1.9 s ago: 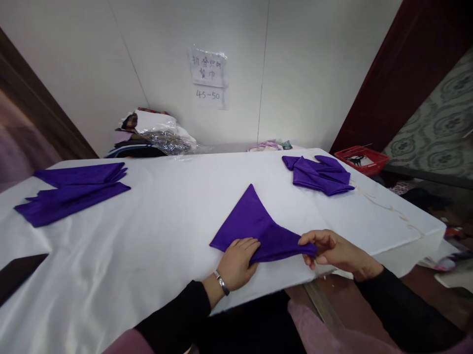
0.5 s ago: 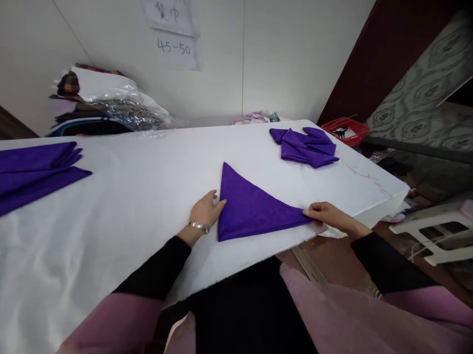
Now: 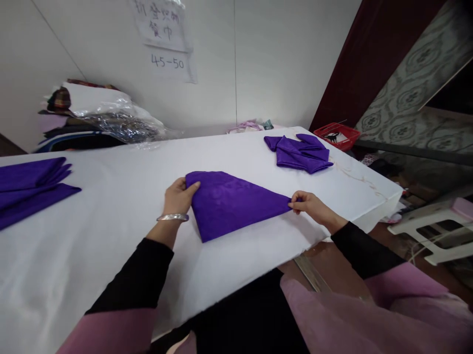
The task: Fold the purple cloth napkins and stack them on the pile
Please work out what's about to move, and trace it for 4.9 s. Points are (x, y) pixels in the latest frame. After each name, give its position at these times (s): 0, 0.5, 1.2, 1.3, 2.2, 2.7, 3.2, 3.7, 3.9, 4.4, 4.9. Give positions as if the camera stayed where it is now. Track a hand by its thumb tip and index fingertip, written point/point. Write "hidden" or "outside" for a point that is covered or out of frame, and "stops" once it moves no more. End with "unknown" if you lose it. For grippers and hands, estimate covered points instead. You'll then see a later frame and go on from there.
purple cloth napkin: (231, 204) (217, 207) (218, 203) (217, 201) (218, 202) (219, 200) (215, 201) (223, 209) (226, 210) (227, 211) (231, 202)
left hand: (200, 184)/(197, 182) (191, 200)/(183, 189) (238, 236)/(233, 215) (240, 238)/(236, 215) (241, 240)/(239, 218) (238, 235)/(237, 217) (228, 226)/(232, 220) (191, 198)/(186, 194) (189, 185)/(186, 191) (184, 171)/(182, 172) (231, 219)/(228, 201)
right hand: (288, 206)/(293, 204) (270, 197)/(268, 197) (272, 196)/(268, 194) (262, 201)/(256, 194) (259, 222)/(257, 202) (287, 189)/(282, 187) (276, 197)/(270, 197) (274, 208)/(270, 198) stops

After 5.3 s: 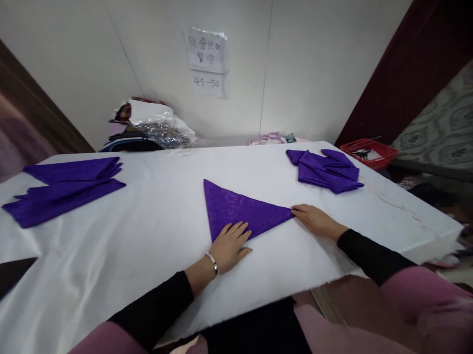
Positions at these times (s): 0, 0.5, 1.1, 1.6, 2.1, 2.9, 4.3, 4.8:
purple cloth napkin: (238, 211) (239, 212) (244, 240) (235, 229) (233, 228) (231, 230) (248, 241) (249, 240)
left hand: (250, 248)/(252, 233) (241, 238)/(250, 237) (228, 280)/(241, 260) (214, 273)/(210, 246) (207, 266)/(207, 249) (204, 268)/(206, 260) (190, 257)/(190, 253) (191, 253)/(191, 260)
right hand: (298, 217)/(289, 213) (297, 214)/(294, 216) (306, 221)/(299, 228) (235, 189)/(237, 192) (228, 190)/(233, 193) (225, 192)/(232, 193) (274, 207)/(276, 210) (274, 207)/(276, 209)

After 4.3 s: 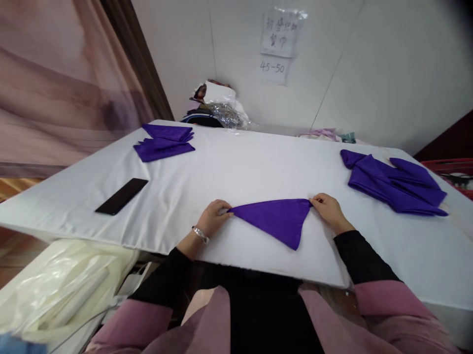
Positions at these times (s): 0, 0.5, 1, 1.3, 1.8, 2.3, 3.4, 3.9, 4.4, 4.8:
left hand: (232, 212)/(232, 210) (233, 210)/(231, 216) (241, 203)/(241, 208) (241, 201)/(245, 202) (273, 204)/(265, 205) (269, 202)/(262, 210) (269, 202)/(263, 210) (269, 203)/(263, 212) (273, 206)/(268, 208) (273, 205)/(268, 211)
right hand: (311, 199)/(312, 203) (312, 199)/(313, 203) (311, 198)/(312, 202) (311, 198)/(312, 202) (312, 198)/(313, 202) (314, 199)/(313, 203) (297, 201)/(297, 204) (299, 200)/(300, 205) (292, 205)/(288, 202) (291, 206)/(289, 208)

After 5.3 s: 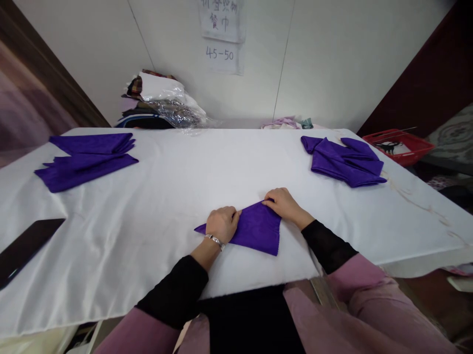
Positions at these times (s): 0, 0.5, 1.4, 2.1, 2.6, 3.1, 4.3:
left hand: (239, 211)/(235, 219) (236, 211)/(235, 213) (240, 209)/(237, 219) (240, 213)/(247, 207) (250, 223)/(254, 211) (250, 223)/(254, 212) (245, 221)/(256, 210)
right hand: (263, 202)/(265, 204) (264, 198)/(264, 201) (257, 205)/(259, 208) (255, 202)/(261, 204) (288, 188)/(288, 187) (281, 195)/(280, 193) (279, 191)/(278, 193)

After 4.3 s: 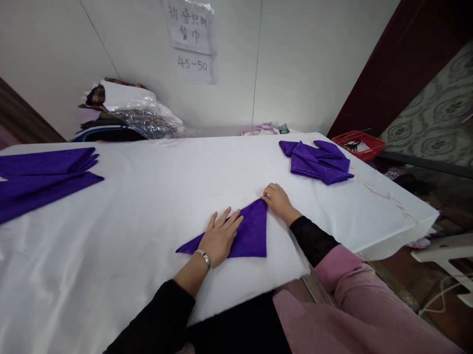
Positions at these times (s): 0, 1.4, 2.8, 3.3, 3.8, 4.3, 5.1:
purple cloth napkin: (248, 232) (247, 232) (227, 225) (225, 231) (230, 240) (236, 235) (251, 229)
left hand: (232, 231)/(242, 218) (237, 233)/(242, 221) (196, 248)/(207, 245) (185, 265)/(199, 260) (203, 299)/(221, 292) (210, 271)/(222, 255) (268, 218)/(272, 204)
right hand: (263, 196)/(263, 198) (257, 204)/(250, 203) (266, 226)/(259, 228) (268, 226)/(259, 226) (264, 238)/(251, 234) (247, 270)/(237, 249) (244, 265)/(237, 251)

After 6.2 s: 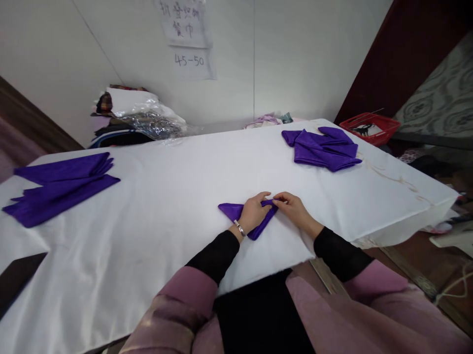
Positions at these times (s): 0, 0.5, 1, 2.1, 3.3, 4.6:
left hand: (270, 206)/(272, 194) (267, 204)/(270, 196) (228, 208)/(230, 201) (227, 201)/(228, 196) (261, 232)/(262, 213) (225, 219)/(236, 207)
right hand: (274, 201)/(272, 201) (274, 203)/(274, 206) (274, 204)/(275, 207) (275, 205)/(276, 207) (278, 202)/(277, 204) (255, 242)/(252, 217)

